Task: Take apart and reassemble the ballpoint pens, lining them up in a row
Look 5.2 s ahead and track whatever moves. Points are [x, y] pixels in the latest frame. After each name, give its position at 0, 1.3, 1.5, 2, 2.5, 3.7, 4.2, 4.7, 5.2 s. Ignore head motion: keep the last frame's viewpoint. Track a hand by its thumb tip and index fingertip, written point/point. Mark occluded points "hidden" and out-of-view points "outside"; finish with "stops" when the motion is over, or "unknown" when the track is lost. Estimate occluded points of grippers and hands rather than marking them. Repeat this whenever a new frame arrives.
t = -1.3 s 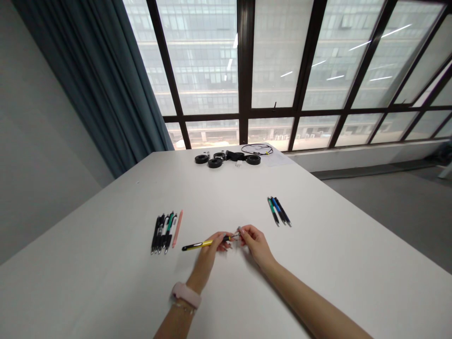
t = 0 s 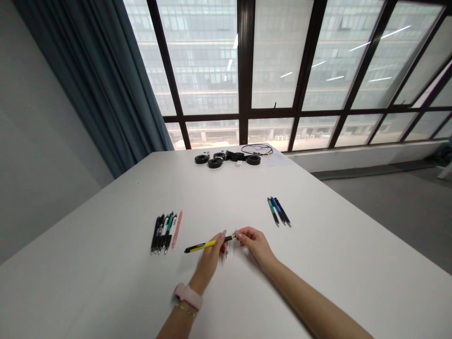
right hand: [237, 234]/[236, 236] [240, 232]/[236, 230] [239, 232]/[237, 233] [238, 232]/[237, 233] [238, 229]/[242, 245] [238, 230]/[240, 244] [239, 229]/[242, 246] stops

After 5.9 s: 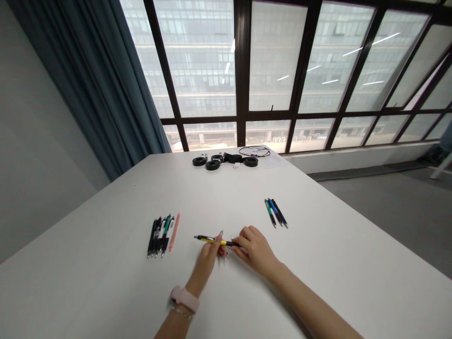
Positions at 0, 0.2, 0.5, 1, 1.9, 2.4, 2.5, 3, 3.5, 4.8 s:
yellow and black ballpoint pen: [218, 241] [239, 223] [261, 213] [262, 212] [263, 213] [264, 212] [266, 212] stops
left hand: [221, 235]/[223, 251] [220, 234]/[221, 251] [219, 235]/[220, 252] [220, 236]/[220, 252] [220, 236]/[219, 252] [220, 237]/[220, 253] [220, 237]/[220, 253] [220, 236]/[220, 253] [222, 238]/[223, 248] [178, 241]/[175, 246]
right hand: [234, 245]/[233, 243] [246, 231]/[246, 233] [264, 220]/[265, 223] [267, 218]/[268, 220] [268, 218]/[268, 216] [268, 219]/[267, 215] [268, 219]/[267, 215] [271, 218]/[270, 214] [261, 219]/[259, 216] [263, 221]/[260, 216]

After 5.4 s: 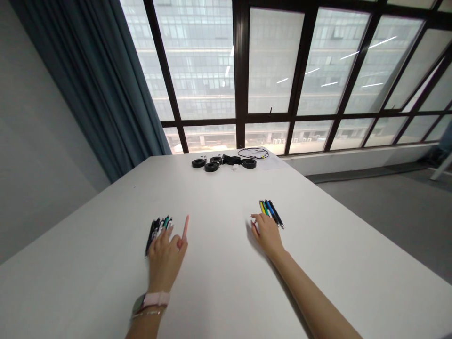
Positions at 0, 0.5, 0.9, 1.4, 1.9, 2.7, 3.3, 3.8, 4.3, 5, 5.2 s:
pink ballpoint pen: [184, 233] [211, 236] [215, 236] [215, 237] [215, 237] [216, 237] [211, 237] [213, 227] [207, 232] [212, 236] [211, 236]
left hand: [184, 240]/[181, 246] [209, 246]/[208, 252] [217, 249]/[213, 254] [208, 243]/[207, 245] [192, 243]/[191, 251] [217, 242]/[208, 251] [211, 244]/[208, 253] [213, 238]/[215, 246] [218, 239]/[220, 246] [211, 236]/[213, 233] [210, 235]/[213, 235]
right hand: [254, 223]/[251, 218] [251, 224]/[249, 220] [250, 225]/[248, 223] [250, 225]/[248, 225] [251, 225]/[250, 227] [250, 225]/[249, 228] [250, 225]/[249, 228] [237, 232]/[239, 241] [224, 241]/[225, 255] [234, 230]/[235, 246] [234, 231]/[235, 246]

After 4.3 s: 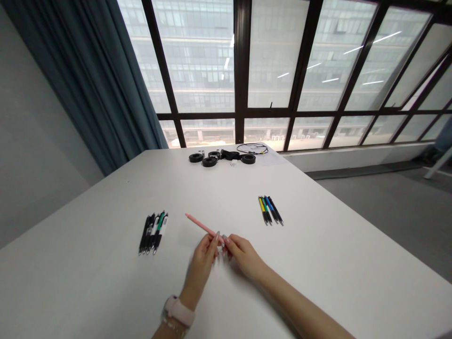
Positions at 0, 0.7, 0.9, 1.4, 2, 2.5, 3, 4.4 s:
pink ballpoint pen: [206, 229] [212, 233] [211, 233] [217, 234] [224, 231] [224, 236] stops
left hand: [218, 236]/[220, 243] [211, 233]/[213, 230] [210, 232]/[213, 232] [212, 234]/[213, 232] [204, 233]/[210, 249] [207, 238]/[209, 258] [207, 233]/[208, 260] [209, 236]/[206, 253]
right hand: [225, 238]/[225, 253] [235, 227]/[236, 243] [236, 228]/[237, 243] [241, 224]/[242, 239] [248, 218]/[250, 233] [245, 217]/[249, 236] [246, 218]/[246, 232] [244, 221]/[243, 217]

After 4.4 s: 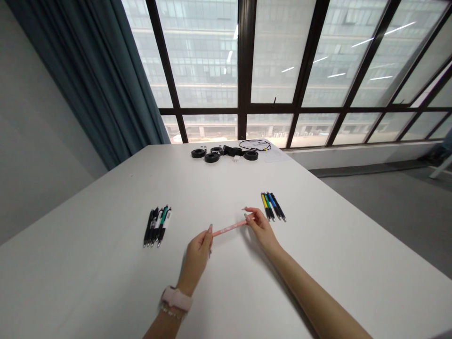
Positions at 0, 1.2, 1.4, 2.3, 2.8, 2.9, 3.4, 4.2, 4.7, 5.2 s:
left hand: [212, 230]/[209, 247] [211, 229]/[209, 247] [211, 230]/[209, 247] [213, 231]/[210, 249] [213, 231]/[210, 249] [213, 231]/[209, 249] [213, 231]/[210, 249] [214, 231]/[210, 248] [215, 233]/[217, 246] [220, 236]/[217, 250]
right hand: [247, 216]/[245, 212] [247, 216]/[245, 210] [245, 215]/[243, 217] [246, 216]/[244, 214] [245, 216]/[245, 211] [246, 216]/[245, 212] [245, 216]/[245, 211] [246, 217]/[245, 212] [247, 214]/[243, 219] [256, 205]/[243, 215]

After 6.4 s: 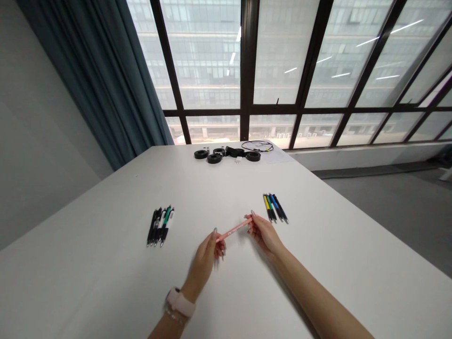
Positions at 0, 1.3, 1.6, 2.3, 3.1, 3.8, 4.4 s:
pink ballpoint pen: [234, 230] [237, 232] [237, 234] [238, 233] [228, 236] [229, 232] [229, 238]
left hand: [215, 233]/[223, 246] [224, 243]/[220, 258] [229, 246]/[221, 258] [225, 240]/[227, 257] [209, 232]/[212, 242] [225, 242]/[229, 229] [223, 241]/[228, 237]
right hand: [253, 213]/[245, 217] [255, 211]/[251, 228] [257, 211]/[255, 229] [257, 211]/[246, 212] [244, 222]/[239, 221] [240, 227]/[238, 226] [239, 235]/[233, 231]

